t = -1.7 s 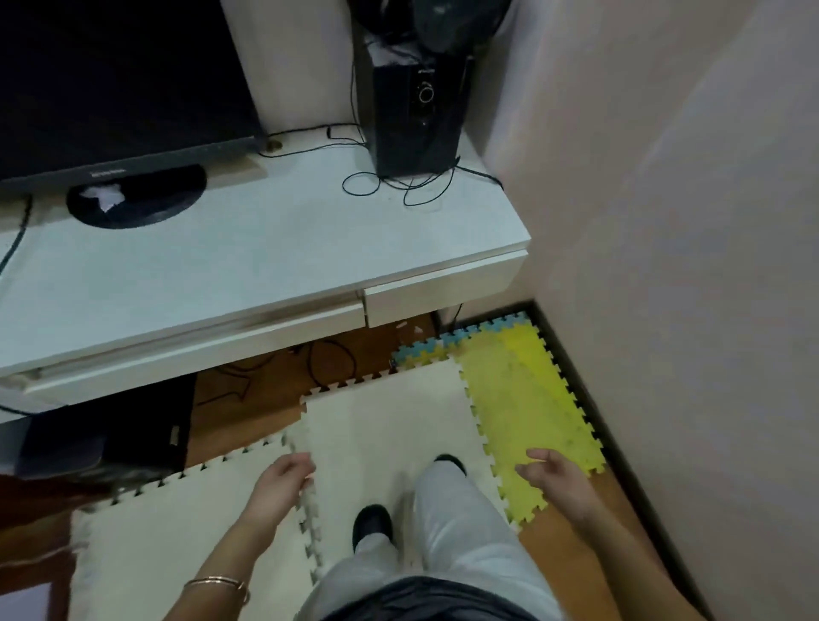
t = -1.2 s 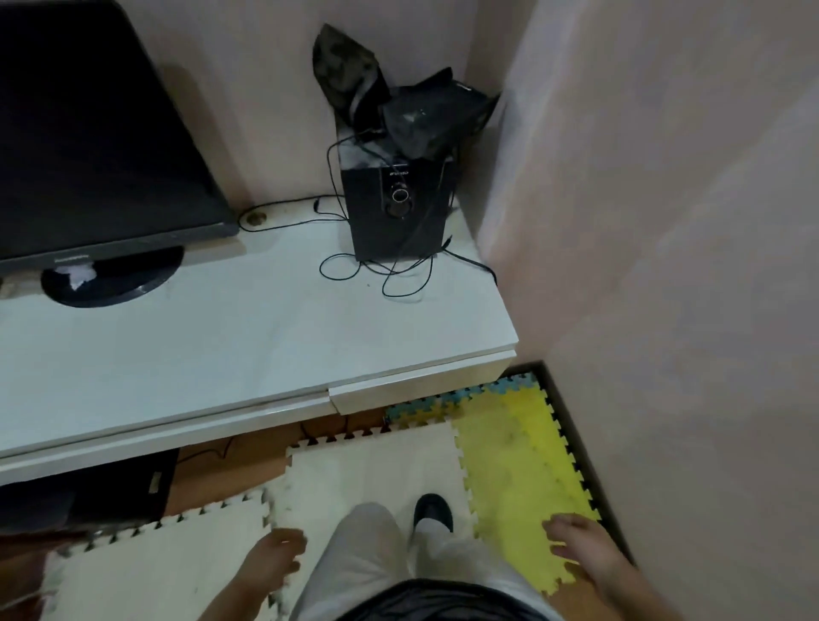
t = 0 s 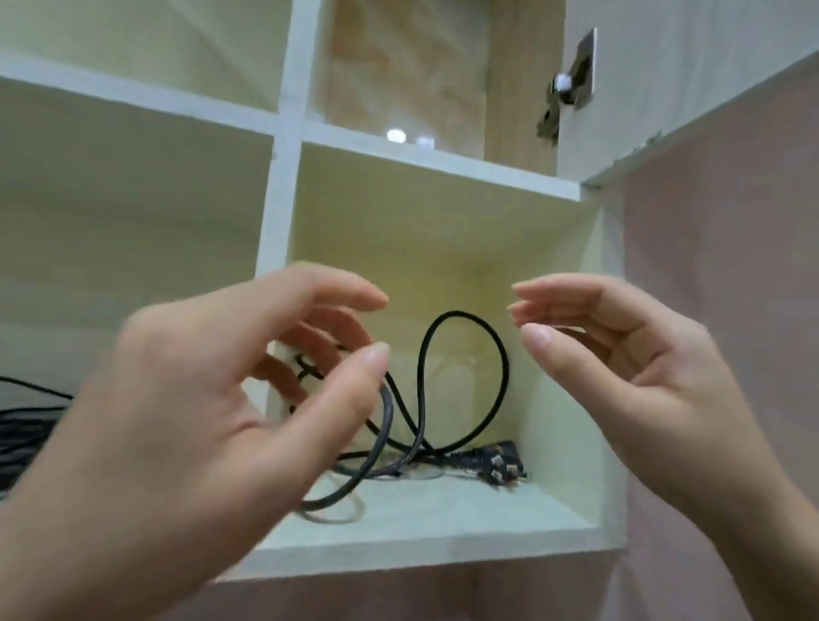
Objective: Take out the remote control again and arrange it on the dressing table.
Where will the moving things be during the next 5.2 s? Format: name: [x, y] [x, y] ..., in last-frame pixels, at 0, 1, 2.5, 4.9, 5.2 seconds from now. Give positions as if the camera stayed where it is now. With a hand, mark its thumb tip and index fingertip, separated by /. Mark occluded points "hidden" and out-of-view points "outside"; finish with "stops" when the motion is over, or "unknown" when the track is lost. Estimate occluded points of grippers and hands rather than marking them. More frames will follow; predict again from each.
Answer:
left hand: [396, 357]/[438, 338] [438, 136]/[390, 152] [391, 30]/[340, 24] unknown
right hand: [524, 338]/[504, 307] [492, 187]/[507, 199] [446, 20]/[439, 44] unknown

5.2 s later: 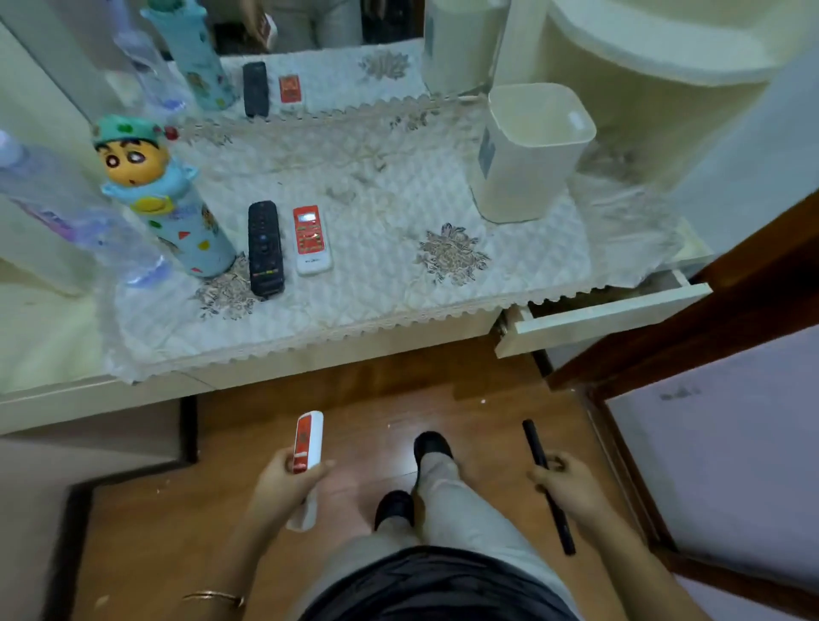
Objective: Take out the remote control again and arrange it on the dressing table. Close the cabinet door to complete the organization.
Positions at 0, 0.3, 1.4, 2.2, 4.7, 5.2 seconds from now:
white and red remote control: [305, 469] [343, 370] [351, 224] [352, 226] hidden hidden
slim black remote control: [548, 487] [515, 346] [395, 228] [390, 228] hidden hidden
left hand: [336, 467]/[310, 454] [372, 364]/[340, 355] [371, 206]/[329, 191] [368, 221]/[334, 203] unknown
right hand: [529, 474]/[532, 467] [489, 333]/[495, 326] [378, 212]/[400, 203] [376, 220]/[394, 205] unknown

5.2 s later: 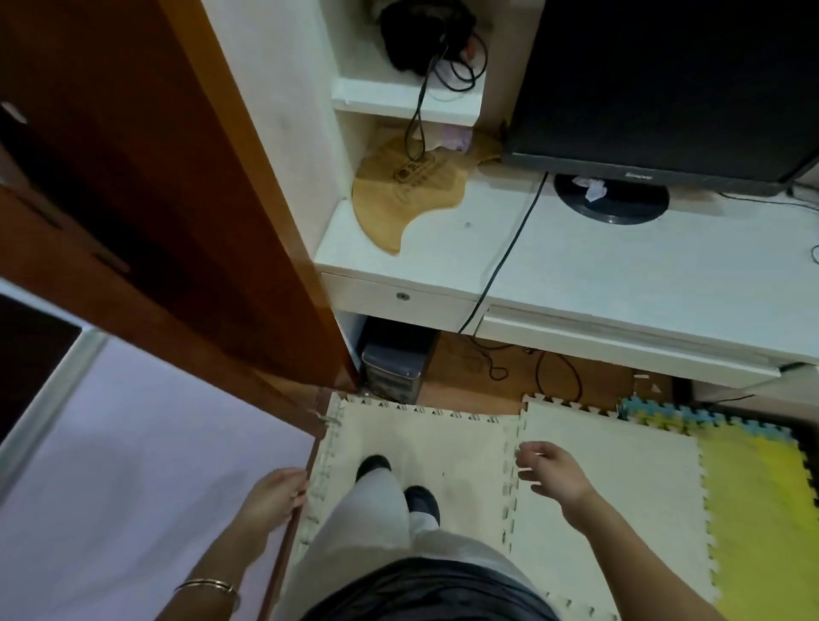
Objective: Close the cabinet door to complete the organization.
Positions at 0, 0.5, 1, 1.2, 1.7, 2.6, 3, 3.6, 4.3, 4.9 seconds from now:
left hand: [306, 475]/[313, 479] [318, 372]/[323, 376] outside outside unknown
right hand: [519, 457]/[517, 454] [507, 416]/[504, 421] [488, 30]/[484, 1] outside unknown

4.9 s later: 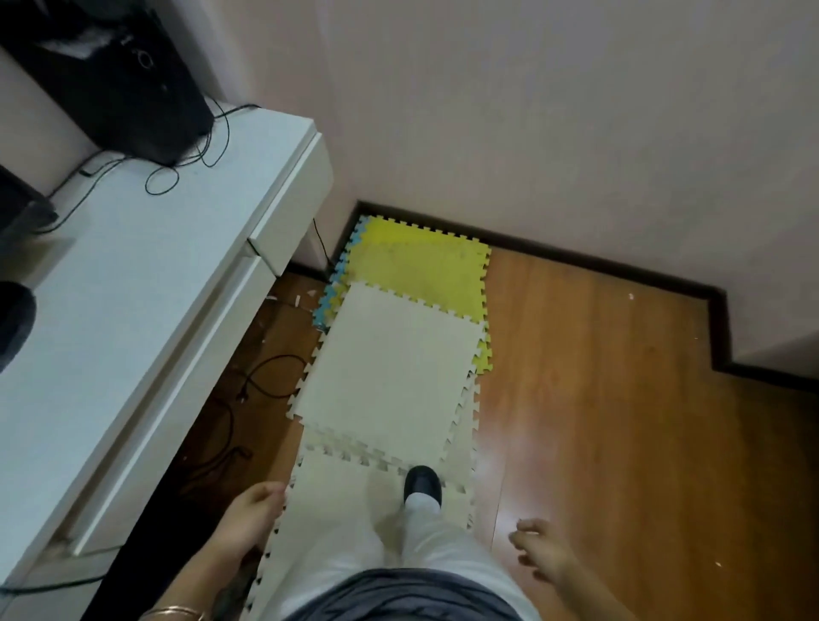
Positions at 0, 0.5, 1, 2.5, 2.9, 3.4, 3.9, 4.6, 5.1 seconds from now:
left hand: [283, 492]/[289, 491] [328, 376]/[329, 384] [349, 228]/[351, 235] [343, 168]/[350, 180] outside unknown
right hand: [513, 539]/[516, 534] [512, 336]/[513, 334] [511, 235]/[512, 237] [363, 75]/[366, 75] outside outside unknown

